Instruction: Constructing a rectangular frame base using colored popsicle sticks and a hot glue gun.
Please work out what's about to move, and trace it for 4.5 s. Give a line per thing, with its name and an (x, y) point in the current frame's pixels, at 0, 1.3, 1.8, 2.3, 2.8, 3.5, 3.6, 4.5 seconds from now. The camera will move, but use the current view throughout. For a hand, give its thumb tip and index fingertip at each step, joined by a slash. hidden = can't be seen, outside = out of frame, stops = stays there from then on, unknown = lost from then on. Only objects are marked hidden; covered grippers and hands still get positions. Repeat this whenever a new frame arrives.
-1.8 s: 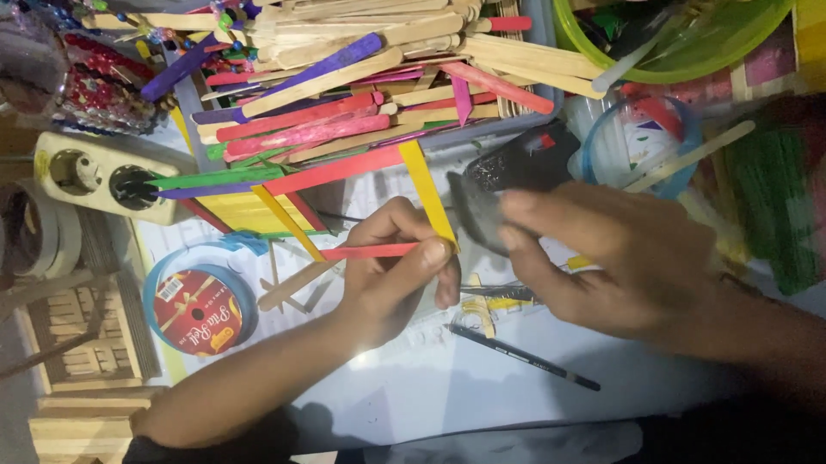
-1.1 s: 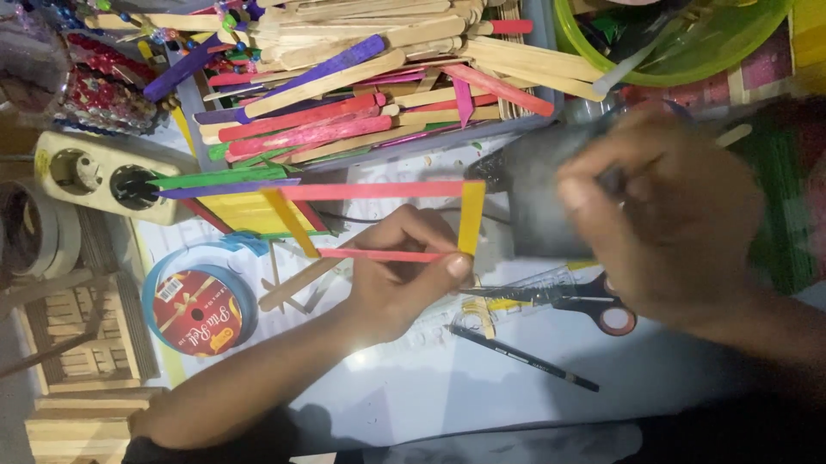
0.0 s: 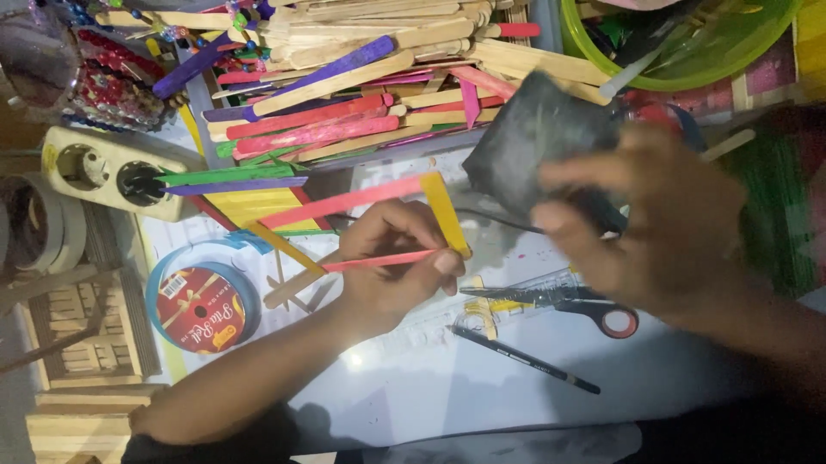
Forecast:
red and yellow popsicle stick frame: (368, 232) (357, 231) (383, 246) (382, 223) (362, 192) (397, 215) (396, 216) (371, 220)
dark sandpaper with green backing: (542, 148) (493, 226) (497, 224) (491, 229) (519, 196) (502, 217) (508, 225) (490, 233)
left hand: (456, 258)/(434, 251) (449, 245)/(433, 240) (464, 250)/(454, 251) (467, 242)/(458, 243) (434, 226)/(431, 231) (463, 258)/(457, 264) (463, 261)/(459, 267) (458, 238)/(445, 241)
right hand: (537, 211)/(542, 172) (502, 250)/(525, 195) (529, 252)/(504, 237) (498, 240)/(492, 249) (540, 226)/(535, 206) (504, 277)/(511, 265) (507, 262)/(507, 244) (464, 323)/(472, 229)

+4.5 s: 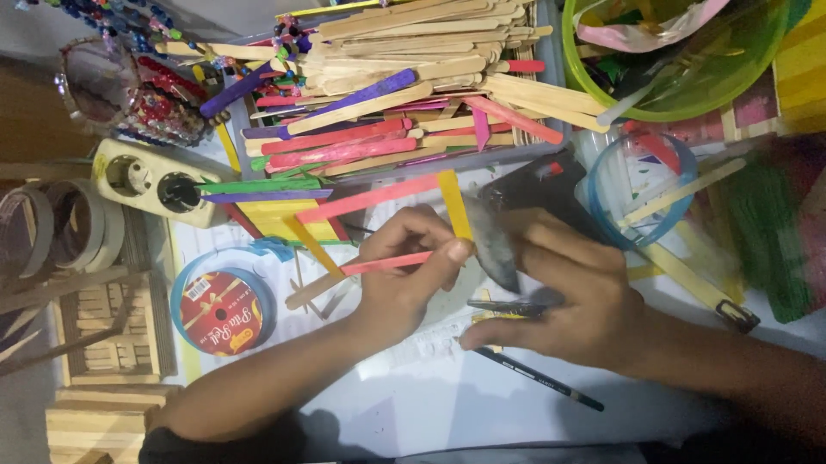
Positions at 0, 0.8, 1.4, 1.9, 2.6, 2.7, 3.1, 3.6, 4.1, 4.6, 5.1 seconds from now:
red and yellow popsicle stick frame: (385, 228) (377, 242) (351, 203) (396, 222) (416, 235) (411, 228) (421, 233) (440, 245) (469, 297) (461, 256) (453, 259)
dark sandpaper with green backing: (493, 242) (466, 268) (466, 276) (456, 273) (466, 313) (468, 277) (471, 276) (489, 280) (596, 294) (503, 240) (485, 236)
left hand: (463, 247)/(451, 250) (452, 259)/(449, 261) (412, 235)/(409, 242) (436, 264)/(437, 270) (457, 296)/(457, 289) (454, 297)/(443, 292) (457, 300)/(472, 274) (471, 316)/(491, 306) (478, 345)/(457, 289) (462, 255)/(488, 234) (454, 266)/(463, 271)
right hand: (468, 325)/(476, 239) (481, 291)/(472, 248) (506, 300)/(476, 265) (488, 294)/(456, 278) (494, 275)/(481, 289) (506, 287)/(474, 295) (488, 266)/(479, 264) (486, 286)/(487, 273) (547, 298)/(529, 254) (555, 253)/(509, 217) (515, 272)/(483, 244)

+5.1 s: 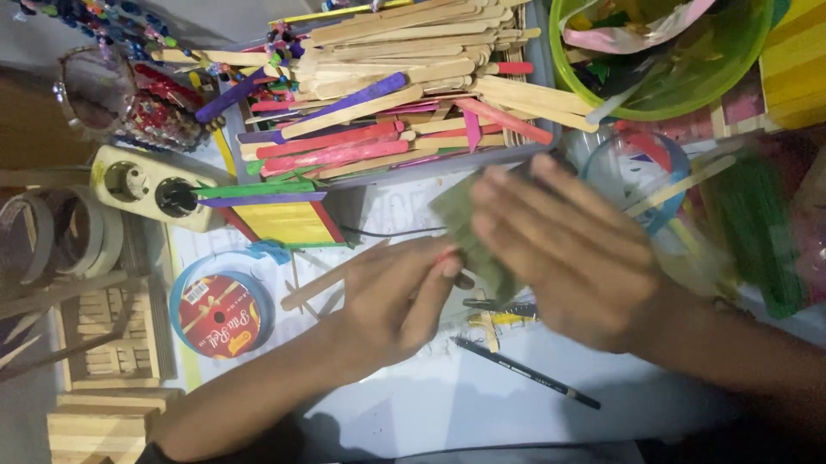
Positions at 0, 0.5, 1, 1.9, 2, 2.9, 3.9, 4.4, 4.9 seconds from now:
red and yellow popsicle stick frame: (447, 255) (439, 249) (431, 243) (463, 281) (468, 277) (468, 225) (490, 260) (458, 281) (458, 281)
dark sandpaper with green backing: (478, 232) (464, 255) (484, 234) (611, 189) (614, 169) (546, 205) (637, 160) (599, 207) (548, 237)
left hand: (447, 262)/(456, 268) (444, 270)/(446, 272) (427, 255)/(451, 234) (429, 304)/(465, 266) (426, 295)/(458, 260) (421, 232)/(428, 208) (465, 264)/(487, 190) (468, 317)/(442, 253) (500, 242)/(486, 230)
right hand: (507, 268)/(476, 240) (475, 275)/(459, 256) (543, 261)/(529, 245) (575, 235)/(593, 229) (575, 226)/(581, 191) (529, 244)/(545, 224) (613, 205)/(596, 202) (574, 239)/(543, 231) (550, 266)/(510, 220)

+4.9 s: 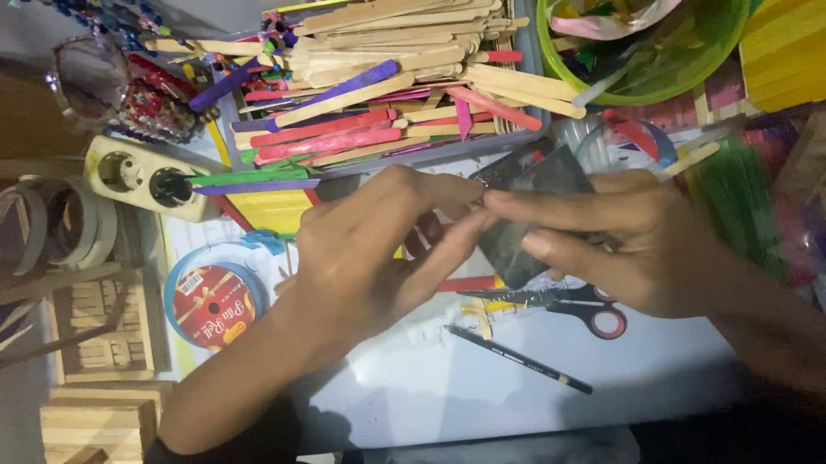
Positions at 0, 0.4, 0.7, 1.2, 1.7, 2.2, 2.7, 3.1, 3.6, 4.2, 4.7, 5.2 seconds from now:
red and yellow popsicle stick frame: (452, 258) (452, 258) (452, 258) (452, 258) (452, 258) (451, 259) (458, 263) (506, 251) (529, 251) (538, 224) (504, 226) (459, 192)
dark sandpaper with green backing: (536, 217) (523, 220) (515, 238) (552, 232) (548, 235) (668, 192) (644, 185) (579, 199) (616, 169) (670, 140) (600, 183) (675, 99)
left hand: (487, 215)/(473, 203) (460, 213)/(451, 230) (445, 242)/(437, 260) (377, 221)/(427, 203) (423, 231)/(435, 240) (461, 250)/(444, 243) (449, 241)/(439, 245) (455, 265)/(457, 248) (441, 266)/(464, 242) (436, 251)/(455, 211) (420, 226)/(443, 190) (385, 206)/(404, 146)
right hand: (538, 246)/(499, 201) (513, 241)/(485, 210) (513, 258)/(480, 246) (550, 258)/(513, 241) (534, 257)/(492, 246) (594, 268)/(663, 258) (569, 280)/(610, 213) (555, 256)/(567, 236) (610, 218)/(619, 200) (639, 190)/(645, 182) (569, 234)/(596, 211) (629, 157)/(621, 150)

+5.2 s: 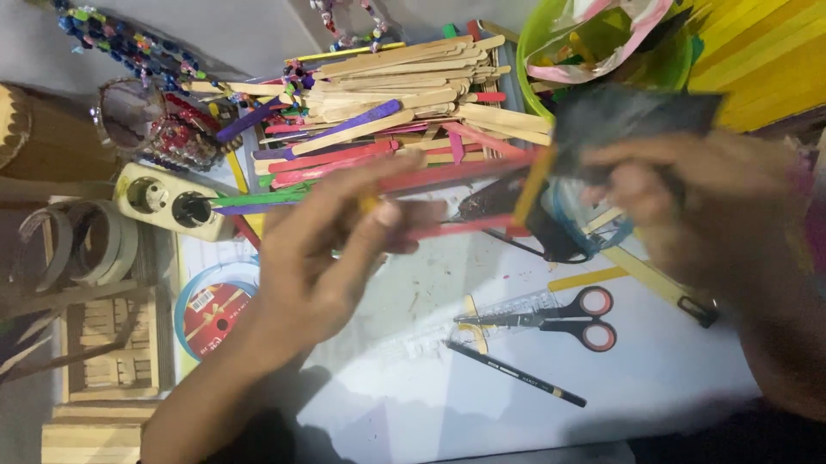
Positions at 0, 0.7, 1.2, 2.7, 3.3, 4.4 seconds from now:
red and yellow popsicle stick frame: (454, 200) (482, 210) (463, 219) (461, 289) (462, 302) (460, 278)
dark sandpaper with green backing: (632, 131) (572, 179) (597, 137) (500, 262) (482, 250) (489, 328)
left hand: (394, 213)/(410, 165) (423, 211)/(442, 164) (402, 200)/(429, 167) (414, 198)/(518, 202) (414, 212)/(434, 285) (433, 267)/(495, 231)
right hand: (599, 179)/(592, 174) (553, 196)/(583, 130) (634, 138)/(625, 110) (520, 253)/(508, 240) (492, 240)/(475, 227) (530, 309)/(555, 300)

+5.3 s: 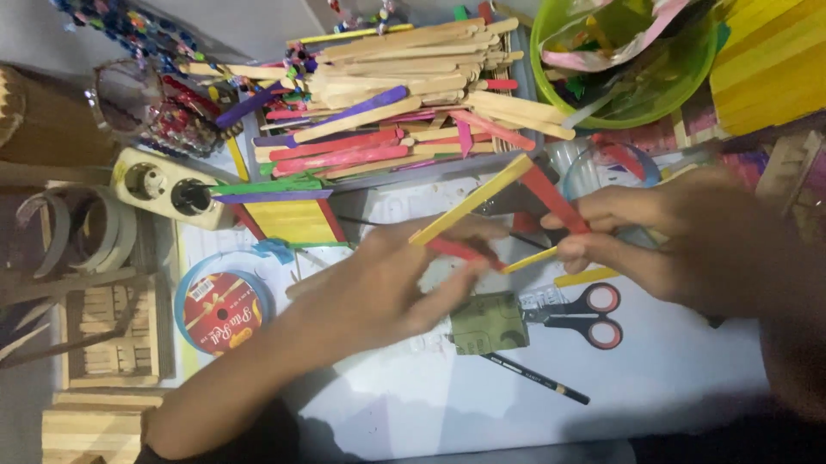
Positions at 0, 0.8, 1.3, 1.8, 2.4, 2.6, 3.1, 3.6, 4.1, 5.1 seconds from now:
red and yellow popsicle stick frame: (501, 222) (499, 305) (474, 288) (469, 295) (469, 282) stops
plain wooden popsicle stick: (356, 122) (348, 124) (353, 99) (496, 233) (509, 291) (508, 283) (514, 281) (511, 282) (519, 299) (470, 261)
left hand: (480, 269)/(491, 240) (476, 291)/(504, 240) (453, 252)/(482, 236) (463, 250)/(478, 242) (493, 301)/(503, 283) (488, 294)/(490, 282) (492, 290)/(518, 276) (496, 292)/(514, 276) (503, 307)/(521, 291) (481, 260)/(484, 257)
right hand: (573, 256)/(570, 238) (401, 126)/(395, 102) (406, 100)/(419, 107) (561, 246)/(551, 236) (556, 313)/(527, 294) (540, 296)/(527, 276) (540, 281)/(544, 278) (544, 275)/(536, 275) (547, 293)/(550, 294) (597, 343)/(557, 303)

